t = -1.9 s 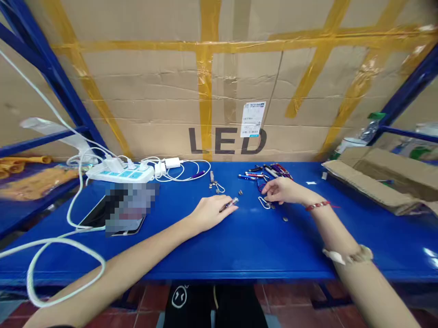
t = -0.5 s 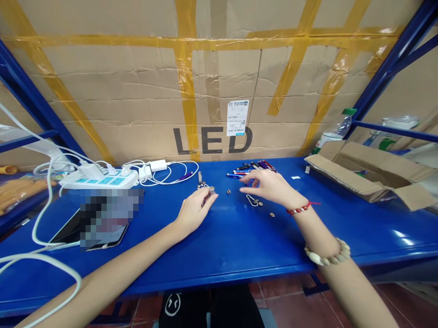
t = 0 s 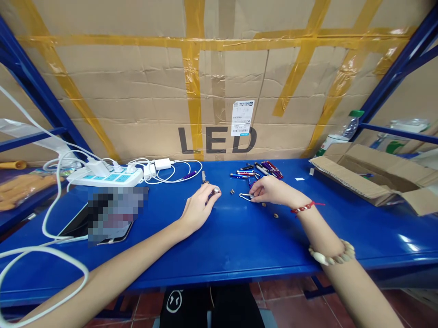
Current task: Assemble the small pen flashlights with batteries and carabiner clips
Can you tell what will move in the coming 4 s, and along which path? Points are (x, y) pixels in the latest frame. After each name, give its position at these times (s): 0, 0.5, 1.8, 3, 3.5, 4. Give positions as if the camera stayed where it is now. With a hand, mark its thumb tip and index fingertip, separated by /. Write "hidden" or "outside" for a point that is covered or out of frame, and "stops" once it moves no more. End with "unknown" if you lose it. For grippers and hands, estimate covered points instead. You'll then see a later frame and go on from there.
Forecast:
silver carabiner clip: (246, 197) (240, 192) (222, 203) (223, 194) (221, 194) (216, 191)
right hand: (254, 202)/(251, 199) (246, 191)/(244, 191) (218, 208)/(218, 204) (224, 194)/(227, 195) (223, 197)/(217, 189) (224, 192)/(218, 191)

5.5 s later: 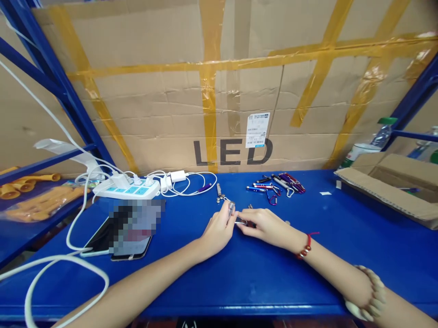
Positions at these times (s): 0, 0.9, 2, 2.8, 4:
silver carabiner clip: (241, 222) (241, 210) (237, 205) (239, 213) (244, 216)
left hand: (236, 211)/(234, 216) (235, 210)/(233, 215) (246, 218)/(234, 209) (246, 212)/(236, 214) (243, 216)/(248, 207)
right hand: (239, 225)/(240, 229) (239, 215)/(238, 217) (242, 208)/(233, 205) (240, 215)/(234, 215) (246, 209)/(243, 204)

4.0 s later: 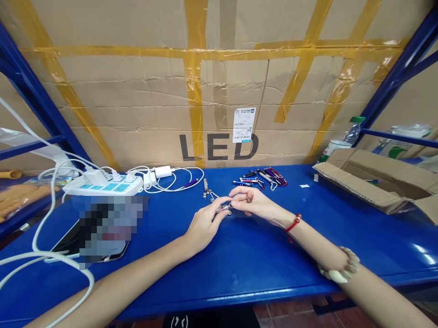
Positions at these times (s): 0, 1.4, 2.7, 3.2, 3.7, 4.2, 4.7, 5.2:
small silver pen flashlight: (224, 207) (227, 213) (221, 206) (214, 200) (209, 197) (210, 199) (212, 203) (213, 204)
left hand: (228, 210)/(233, 201) (226, 215)/(233, 219) (223, 207)/(230, 208) (219, 199)/(224, 200) (213, 196)/(217, 203) (217, 200)/(214, 205) (220, 202)/(217, 208) (221, 203)/(216, 208)
right hand: (230, 203)/(228, 198) (229, 216)/(234, 215) (224, 203)/(232, 209) (242, 194)/(241, 194) (229, 213)/(228, 215) (225, 213)/(219, 207) (221, 218)/(220, 218) (222, 214)/(224, 219)

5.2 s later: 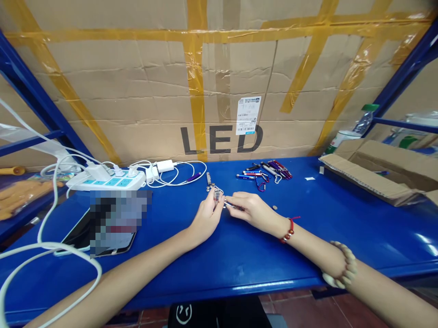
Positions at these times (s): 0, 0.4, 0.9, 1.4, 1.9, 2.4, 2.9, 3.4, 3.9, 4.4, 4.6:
small silver pen flashlight: (217, 198) (220, 194) (222, 200) (218, 196) (221, 195) (223, 205) (218, 199) (225, 202) (218, 198) stops
silver carabiner clip: (229, 204) (232, 188) (230, 190) (229, 188) (242, 186) (239, 195) (245, 176) (232, 197) stops
left hand: (225, 196)/(220, 202) (225, 194)/(226, 196) (228, 200)/(229, 198) (226, 195)/(227, 195) (228, 197)/(231, 194) (234, 204)/(226, 197) (228, 199)/(222, 190) (234, 201)/(235, 205) (226, 194)/(224, 205) (226, 195)/(226, 208) (227, 197)/(226, 208)
right hand: (226, 208)/(228, 213) (235, 191)/(228, 187) (234, 192)/(224, 188) (233, 194)/(222, 185) (239, 187)/(230, 177) (233, 195)/(228, 193) (245, 178)/(239, 177) (229, 199)/(229, 195) (230, 202)/(220, 194) (231, 203)/(228, 202) (231, 202)/(233, 204)

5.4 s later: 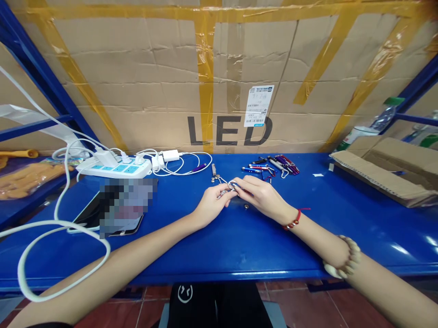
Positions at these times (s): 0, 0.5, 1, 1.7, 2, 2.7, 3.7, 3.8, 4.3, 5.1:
small silver pen flashlight: (224, 192) (224, 191) (225, 184) (224, 188) (223, 189) (223, 183) (222, 184) (222, 185) (226, 186) (227, 185)
silver carabiner clip: (234, 186) (249, 184) (249, 193) stops
silver button battery: (240, 195) (240, 195) (240, 196) (236, 198) (235, 200) (240, 181) (227, 192) (228, 193) (230, 187) (233, 183)
left hand: (237, 192)/(237, 200) (234, 190)/(234, 189) (233, 189)/(235, 181) (233, 189)/(230, 188) (233, 190)/(229, 189) (230, 183)/(229, 177) (230, 180)/(234, 184) (230, 181)/(235, 184) (234, 185)/(236, 184) (233, 184)/(233, 191)
right hand: (237, 190)/(230, 184) (248, 187)/(245, 185) (243, 196)/(239, 194) (236, 203)/(234, 198) (236, 202)/(234, 199) (243, 184)/(239, 184) (228, 196)/(226, 191) (227, 196)/(225, 192) (227, 192)/(226, 192) (235, 186)/(230, 186)

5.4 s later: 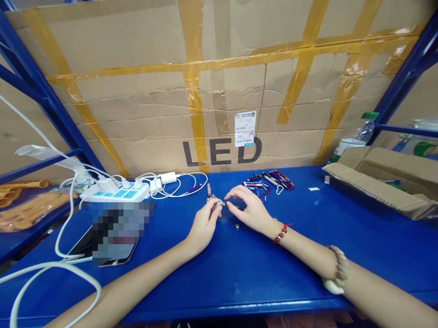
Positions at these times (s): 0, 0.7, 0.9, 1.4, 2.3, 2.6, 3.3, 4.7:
silver button battery: (237, 226) (237, 226) (237, 226) (237, 226) (237, 226) (237, 226) (231, 222) (229, 205)
right hand: (229, 202)/(225, 201) (223, 210)/(222, 208) (222, 213)/(219, 209) (222, 212)/(221, 212) (226, 209)/(222, 208) (225, 213)/(221, 206) (230, 223)/(230, 220) (234, 207)/(229, 207)

